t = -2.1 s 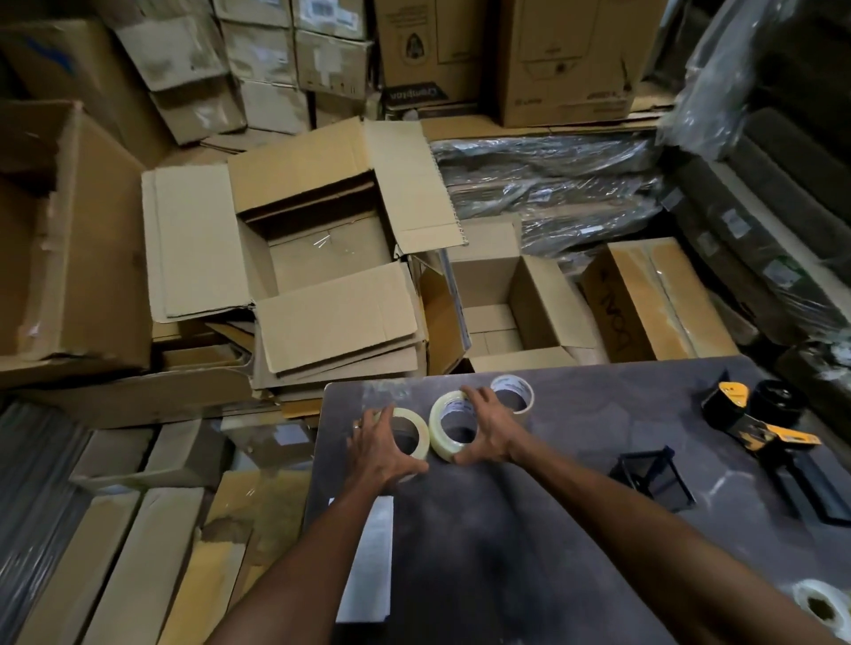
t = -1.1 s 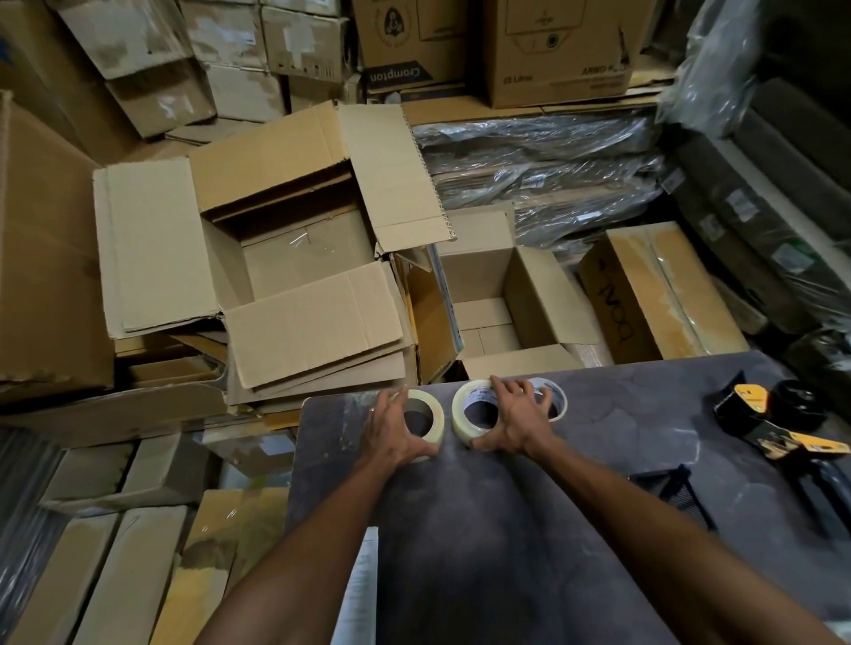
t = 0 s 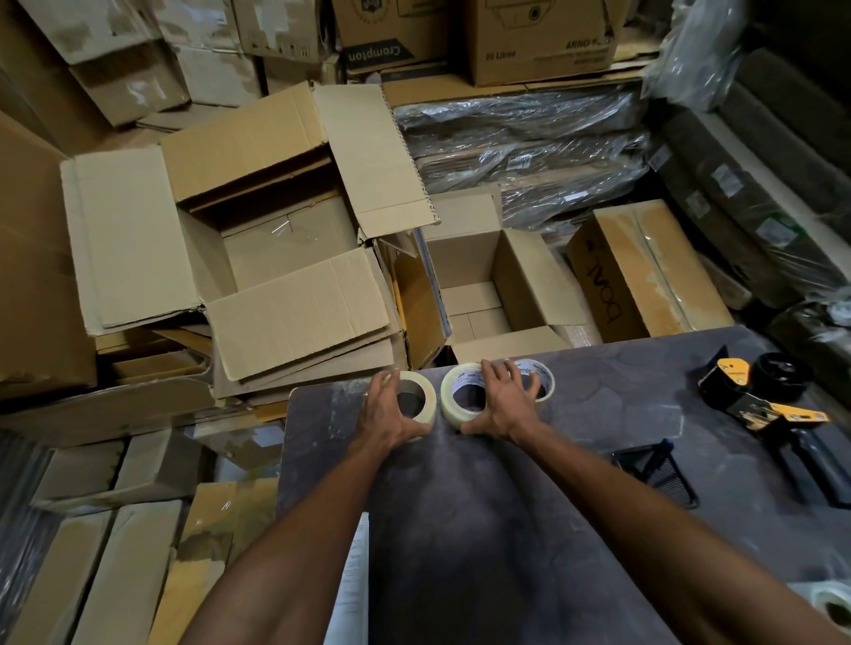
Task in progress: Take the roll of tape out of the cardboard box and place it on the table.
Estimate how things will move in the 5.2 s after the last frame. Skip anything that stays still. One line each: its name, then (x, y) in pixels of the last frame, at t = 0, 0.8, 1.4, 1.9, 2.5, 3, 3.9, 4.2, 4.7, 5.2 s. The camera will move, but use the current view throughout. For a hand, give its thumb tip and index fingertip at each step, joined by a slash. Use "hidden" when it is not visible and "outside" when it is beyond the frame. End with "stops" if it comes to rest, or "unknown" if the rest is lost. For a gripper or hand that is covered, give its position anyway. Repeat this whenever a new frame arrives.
thin brown tape roll: (535, 380) (540, 386) (561, 458) (680, 640) outside outside stops
left hand: (432, 430)/(393, 371) (526, 448)/(520, 412) (537, 498)/(537, 440) outside/(644, 615) outside outside outside outside outside outside
right hand: (459, 428)/(485, 360) (544, 412)/(539, 406) (565, 492)/(557, 481) outside outside outside outside outside outside outside

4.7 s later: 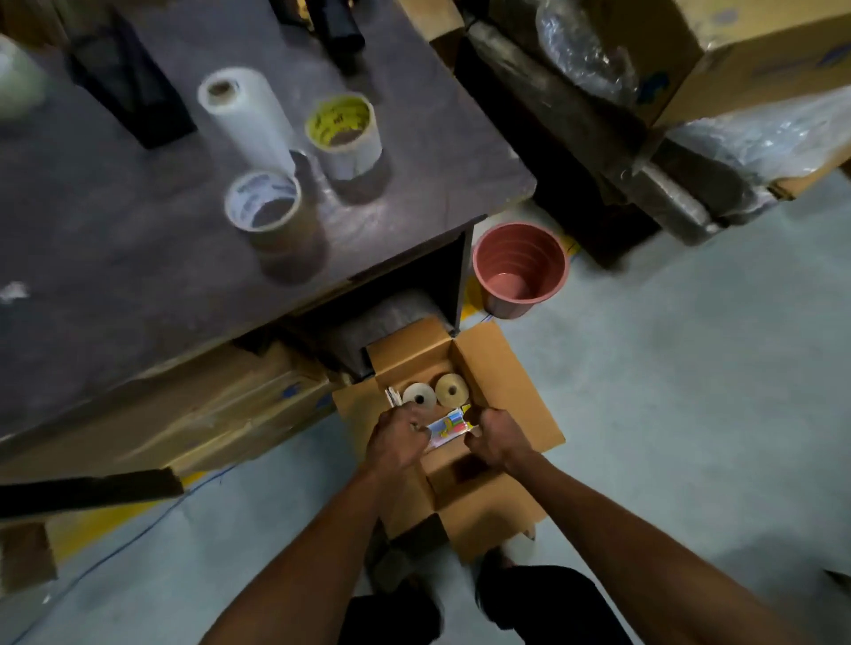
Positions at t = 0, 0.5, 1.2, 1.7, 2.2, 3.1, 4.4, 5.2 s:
white label roll: (419, 398) (419, 398) (424, 398) (425, 399) (433, 413) (368, 511) outside outside
yellow label roll: (452, 390) (452, 390) (446, 392) (447, 392) (460, 408) (462, 464) outside outside
left hand: (426, 431)/(428, 414) (433, 417)/(428, 399) (431, 417)/(426, 383) (432, 420)/(424, 386) (454, 436)/(433, 390) (422, 574)/(347, 466) outside outside
right hand: (468, 434)/(470, 420) (451, 419)/(460, 403) (449, 402)/(437, 373) (455, 402)/(442, 376) (468, 428)/(456, 384) (461, 558)/(462, 398) outside outside

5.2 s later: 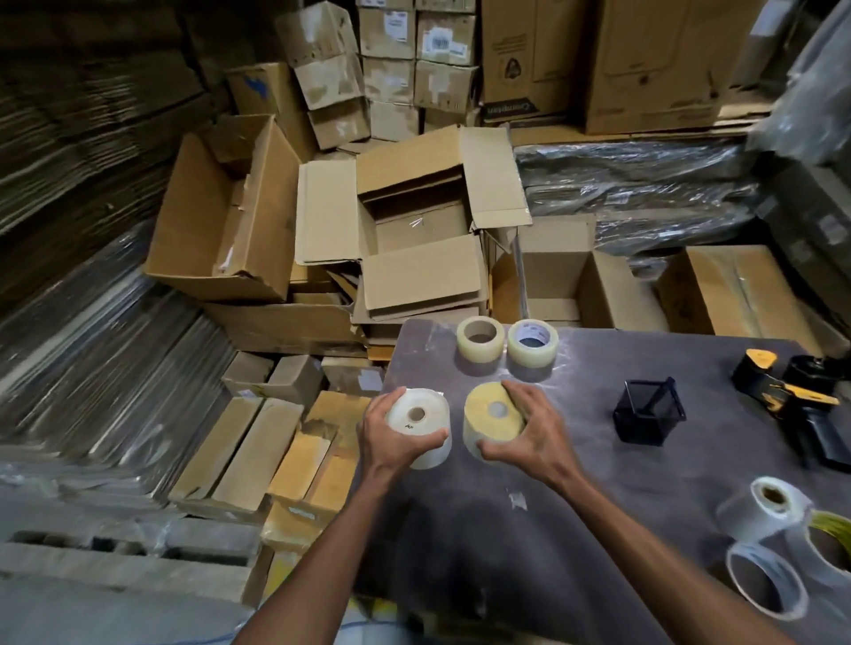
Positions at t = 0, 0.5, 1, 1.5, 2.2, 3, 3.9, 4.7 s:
clear tape roll with plain core: (480, 339) (480, 339) (480, 339) (480, 339) (476, 326) (494, 340) (515, 338) (506, 324)
clear tape roll with printed white core: (532, 343) (532, 343) (532, 343) (532, 343) (532, 343) (542, 339) (569, 335) (570, 339)
white label roll: (419, 424) (407, 346) (424, 327) stops
yellow label roll: (493, 418) (465, 373) (470, 373) (486, 374) (480, 385) stops
left hand: (444, 431)/(406, 391) (421, 349)/(398, 322) (437, 333)/(418, 306) (444, 333)/(420, 308) (469, 319)/(466, 298) (497, 355)/(498, 315) (522, 355)/(513, 311) (500, 326)/(495, 298)
right hand: (479, 446)/(502, 381) (441, 382)/(470, 338) (445, 375)/(474, 338) (460, 371)/(489, 339) (463, 380)/(485, 349) (523, 344)/(551, 327) (548, 341)/(588, 326) (477, 352)/(491, 333)

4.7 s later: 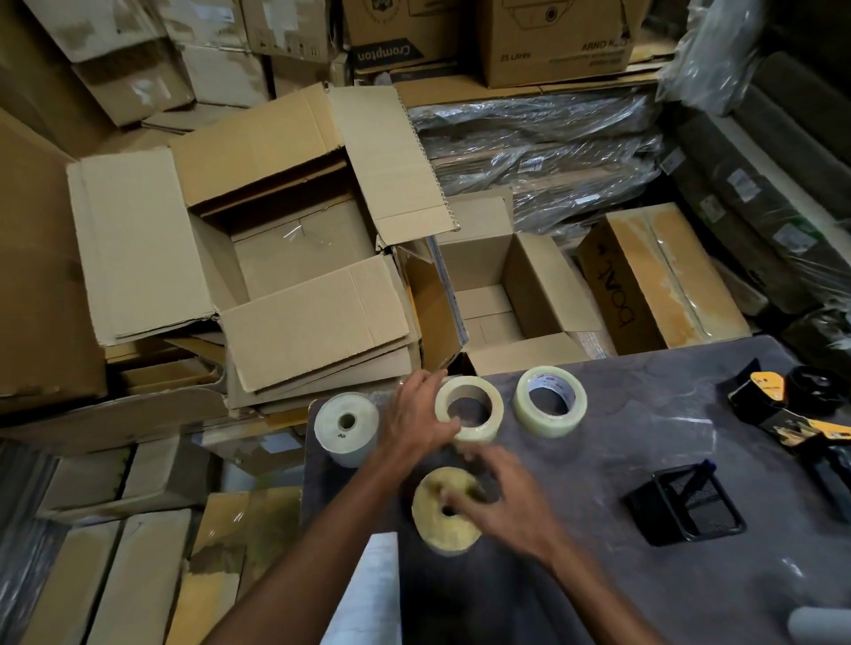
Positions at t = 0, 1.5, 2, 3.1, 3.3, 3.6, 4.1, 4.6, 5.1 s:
yellow label roll: (448, 509) (401, 415) stops
left hand: (461, 418)/(442, 368) (359, 456)/(313, 402) (373, 452)/(325, 392) (497, 438)/(496, 430) (499, 439)/(498, 429) (511, 454)/(500, 418) (513, 535)/(509, 546) outside outside
right hand: (446, 501)/(457, 449) (392, 451)/(391, 358) (404, 435)/(409, 368) (561, 432)/(556, 425) (560, 432)/(555, 421) (549, 447)/(555, 405) (534, 536)/(525, 538) outside outside

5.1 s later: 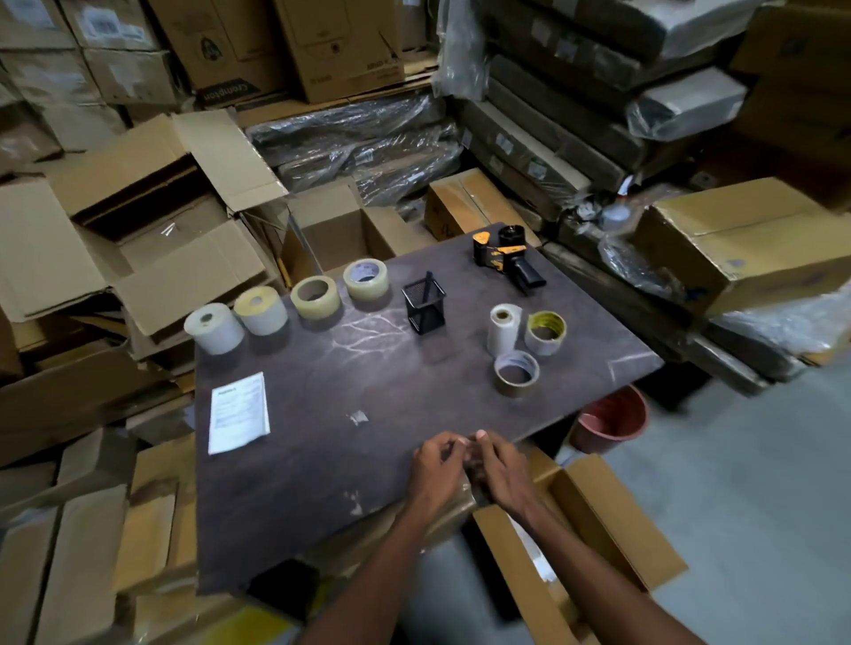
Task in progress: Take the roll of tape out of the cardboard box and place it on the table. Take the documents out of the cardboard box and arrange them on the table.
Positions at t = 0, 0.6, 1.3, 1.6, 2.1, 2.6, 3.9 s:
stack of printed documents: (535, 552) (535, 552) (535, 552) (535, 552) (536, 543) (527, 542) (559, 547)
left hand: (468, 445)/(473, 454) (565, 503)/(573, 512) (603, 558)/(605, 561) (579, 559)/(575, 553) (546, 537)/(531, 535) (538, 539)/(528, 534) (568, 540)/(559, 535)
right hand: (486, 437)/(475, 459) (598, 498)/(581, 511) (629, 547)/(627, 574) (603, 553)/(602, 566) (573, 542)/(569, 544) (551, 524)/(546, 525) (577, 545)/(574, 534)

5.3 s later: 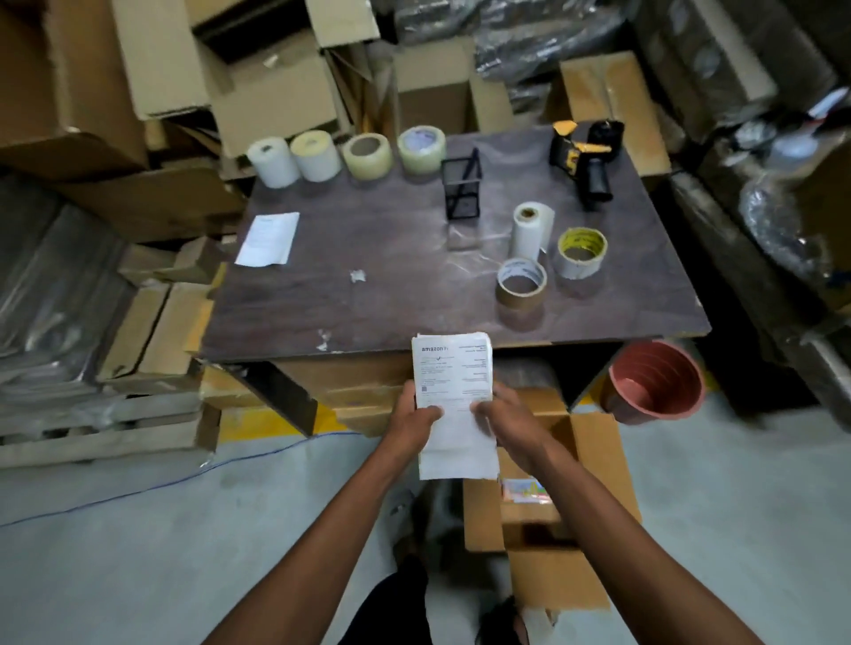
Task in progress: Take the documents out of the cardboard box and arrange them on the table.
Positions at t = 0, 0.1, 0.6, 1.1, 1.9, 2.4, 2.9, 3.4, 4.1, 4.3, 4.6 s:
stack of printed documents: (455, 404) (440, 388) (379, 265) (379, 265) (355, 261) (334, 270) (341, 259) (339, 233) (307, 231) (303, 232) (299, 231)
left hand: (438, 413)/(433, 388) (418, 394)/(414, 369) (358, 277)/(357, 254) (356, 277)/(357, 258) (339, 253)/(353, 249) (316, 258)/(332, 256) (323, 251)/(331, 245) (306, 215)/(318, 216) (269, 213)/(280, 215) (273, 219)/(279, 216) (268, 223)/(270, 218)
right hand: (478, 409)/(461, 389) (459, 390)/(440, 371) (393, 269)/(389, 256) (387, 275)/(391, 265) (366, 257)/(371, 255) (353, 257)/(361, 261) (364, 241)/(369, 240) (362, 218)/(366, 213) (333, 216)/(329, 208) (327, 216)/(323, 206) (343, 207)/(339, 207)

